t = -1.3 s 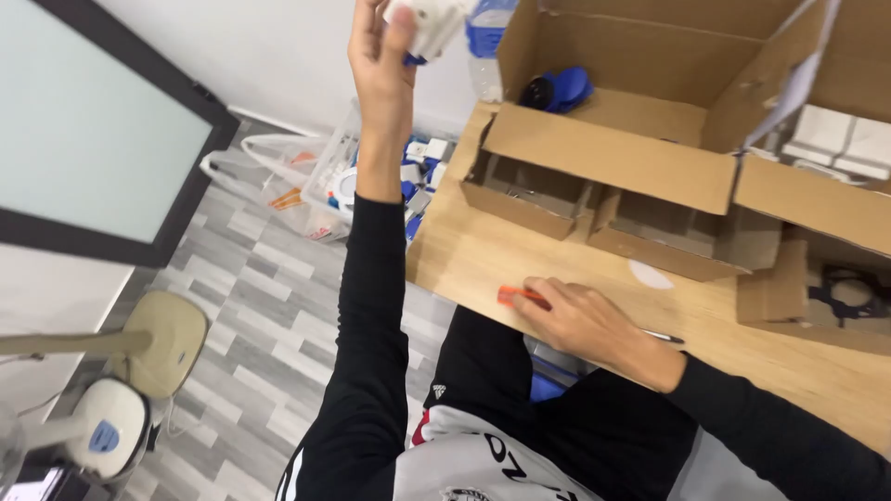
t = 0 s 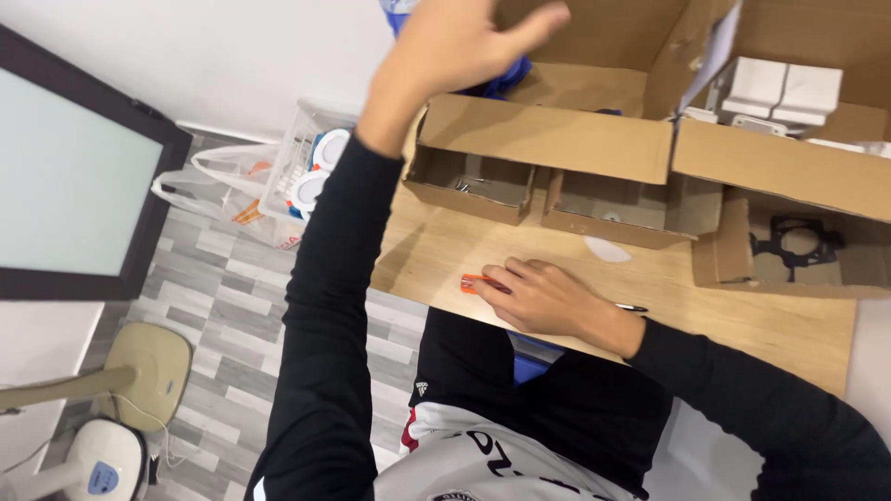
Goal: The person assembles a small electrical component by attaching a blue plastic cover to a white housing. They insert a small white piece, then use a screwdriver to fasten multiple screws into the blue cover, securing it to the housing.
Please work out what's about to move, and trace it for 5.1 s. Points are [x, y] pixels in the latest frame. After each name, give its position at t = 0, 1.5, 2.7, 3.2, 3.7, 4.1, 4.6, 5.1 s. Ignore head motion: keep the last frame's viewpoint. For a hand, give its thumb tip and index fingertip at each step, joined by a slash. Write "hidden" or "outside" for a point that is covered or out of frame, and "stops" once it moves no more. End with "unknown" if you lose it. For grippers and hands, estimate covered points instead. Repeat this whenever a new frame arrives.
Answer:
blue socket cover with black terminals: [501, 75] [532, 297] [570, 341] [575, 330] stops
black rubber gasket: hidden [796, 251] hidden [643, 335] [590, 330] [582, 322] stops
left hand: [549, 16]/[503, 6] [533, 318]/[547, 282] [581, 365]/[570, 334] [561, 335]/[555, 320] [564, 340]/[573, 346] [564, 334]/[570, 338] stops
right hand: [488, 291]/[478, 283] [791, 246]/[776, 232] unknown

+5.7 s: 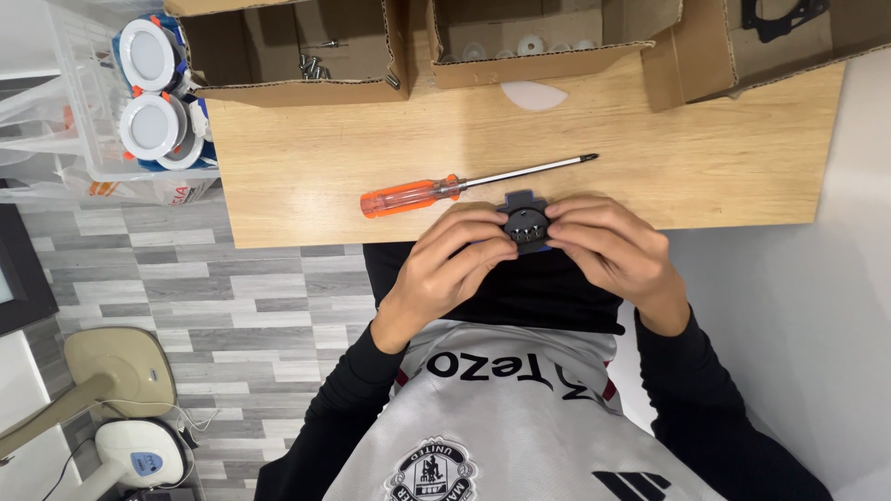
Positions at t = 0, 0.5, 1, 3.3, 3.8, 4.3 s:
blue socket cover with black terminals: [525, 224] [528, 208] [525, 212] [548, 241] [552, 231] [535, 240]
black rubber gasket: [525, 223] [528, 206] [526, 209] [552, 241] [556, 231] [539, 240]
left hand: [514, 246]/[520, 245] [511, 230]/[517, 226] [507, 231]/[511, 230] [560, 266]/[539, 215] [558, 253]/[551, 203] [550, 267]/[520, 208]

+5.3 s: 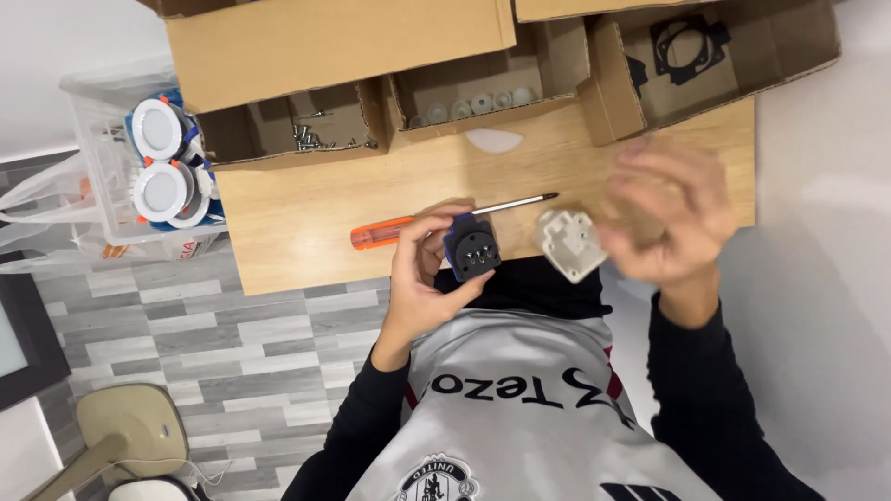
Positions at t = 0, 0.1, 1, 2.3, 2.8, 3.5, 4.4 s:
blue socket cover with black terminals: [472, 248] [473, 248] [483, 253] [517, 239] [526, 282] [523, 285] [494, 286]
black rubber gasket: [475, 248] [476, 248] [504, 250] hidden hidden hidden hidden
white plastic housing: [571, 244] [572, 251] [519, 225] [519, 224] [521, 236] [516, 243] [498, 251]
left hand: [491, 271]/[453, 226] [491, 269]/[455, 225] [502, 285]/[468, 223] [531, 272]/[520, 204] [529, 313]/[494, 204] [529, 309]/[494, 212] [507, 309]/[486, 227]
right hand: [597, 221]/[612, 182] [551, 290]/[581, 212] [517, 255]/[514, 186] [509, 251]/[522, 198] [523, 303]/[537, 220] [535, 305]/[540, 223] [450, 122]/[467, 110]

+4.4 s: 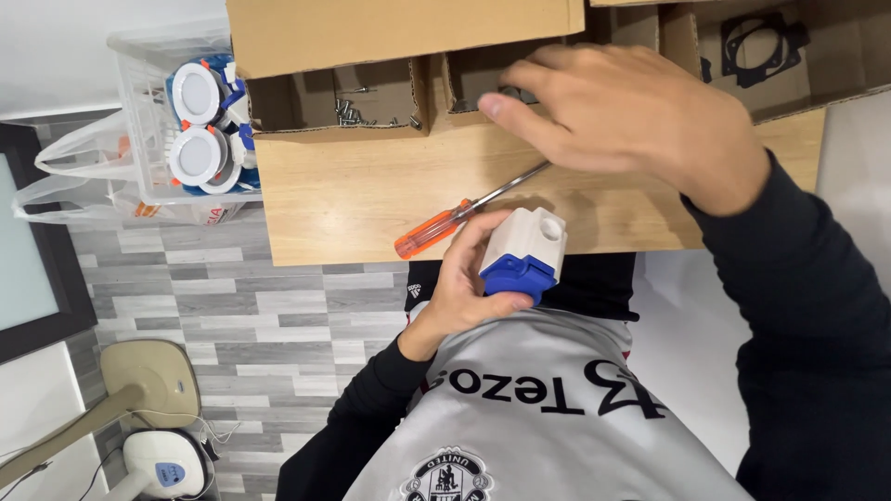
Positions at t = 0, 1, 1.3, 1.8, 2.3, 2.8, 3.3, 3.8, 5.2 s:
blue socket cover with black terminals: [518, 277] [476, 274] [482, 273] [493, 271] [507, 278] [522, 291] [509, 317] [461, 312] [516, 228]
white plastic housing: [528, 241] [500, 244] [501, 241] [502, 239] [509, 243] [516, 254] [511, 278] [468, 272] [508, 240]
small white threaded plug: hidden [616, 139] [613, 239] [562, 246] [557, 246] [559, 249] [545, 269] [490, 257] hidden
left hand: [529, 301]/[515, 217] [474, 283]/[489, 221] [479, 277]/[487, 216] [506, 286]/[502, 213] [524, 294]/[509, 215] [545, 310]/[514, 218] [521, 338]/[489, 238] [474, 329]/[429, 236] [529, 259]/[525, 199]
right hand: [492, 103]/[509, 94] [584, 149]/[596, 129] [609, 256]/[616, 236] [565, 259]/[569, 240] [556, 251]/[556, 243] [562, 255]/[558, 237] [561, 286]/[550, 269] [498, 255]/[490, 258] unknown

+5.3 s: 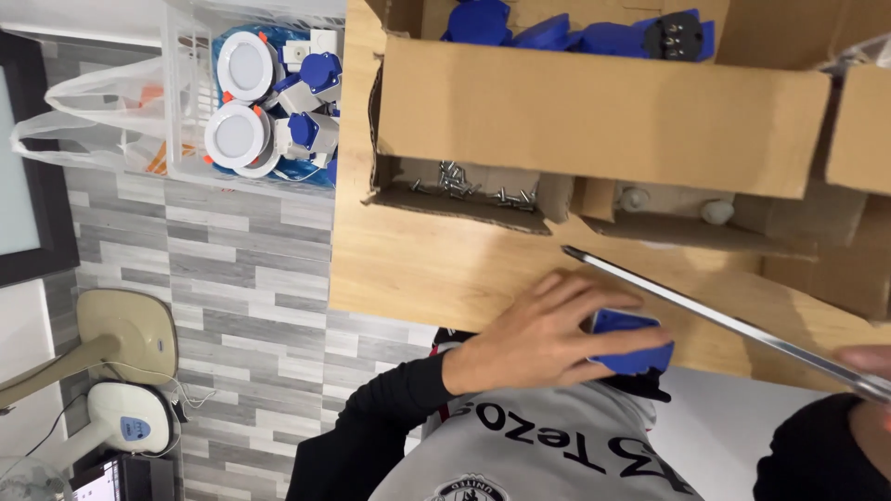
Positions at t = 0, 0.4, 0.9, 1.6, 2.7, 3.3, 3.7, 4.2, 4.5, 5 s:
orange-handled screwdriver: hidden [710, 291] [632, 205] [840, 342] [839, 378] [873, 369] [874, 369] [844, 370] [857, 391] [867, 335]
blue socket cover with black terminals: [631, 342] [636, 346] [649, 343] [639, 357] [639, 357] [639, 357] [654, 373] [662, 352] [683, 354] [665, 357]
white plastic housing: [593, 328] [608, 341] [612, 316] [600, 318] [600, 318] [600, 318] hidden hidden hidden hidden
small metal screw: hidden hidden hidden [578, 292] [624, 389] [639, 372] [655, 356] [672, 389] [694, 425] [697, 397]
left hand: [633, 370]/[661, 336] [609, 313]/[670, 334] [644, 391]/[664, 336] [584, 379]/[584, 353] [616, 403]/[624, 406] [642, 425]/[669, 409] [706, 362]/[716, 347] [708, 325]/[695, 331] [756, 361]/[666, 366] [703, 373]/[732, 340]

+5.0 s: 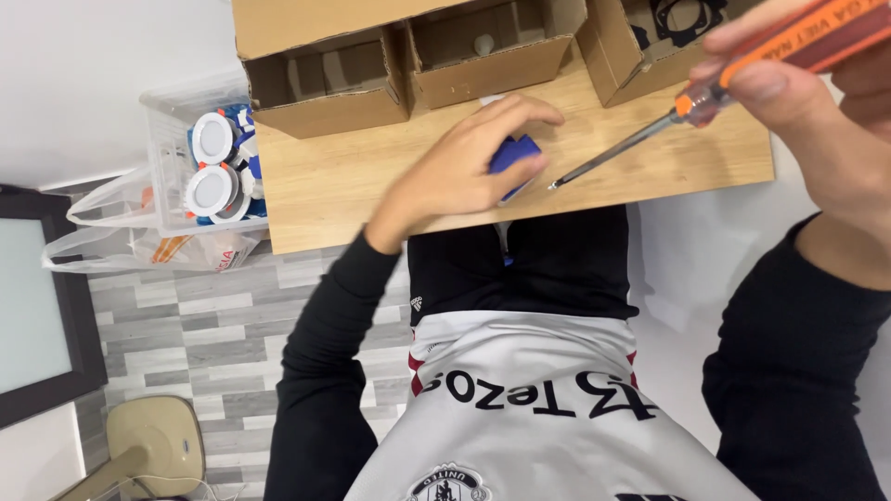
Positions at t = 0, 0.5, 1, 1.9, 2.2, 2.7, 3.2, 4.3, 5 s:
orange-handled screwdriver: [685, 107] [669, 105] [668, 95] [600, 87] [597, 84] [603, 95] [605, 94] [620, 98] [599, 94]
white plastic housing: hidden [514, 191] [498, 203] [502, 202] [499, 199] stops
small metal screw: [551, 186] [554, 186] [555, 170] [551, 151] stops
left hand: [538, 157]/[556, 130] [501, 207]/[533, 151] [516, 207]/[550, 129] [527, 208]/[545, 138] [532, 205]/[538, 149] stops
right hand: [736, 63]/[708, 47] [697, 59]/[695, 54] [698, 49]/[689, 47] [615, 84]/[630, 16] [567, 79]/[639, 1] [634, 103]/outside [558, 95]/outside [546, 103]/outside [582, 99]/outside

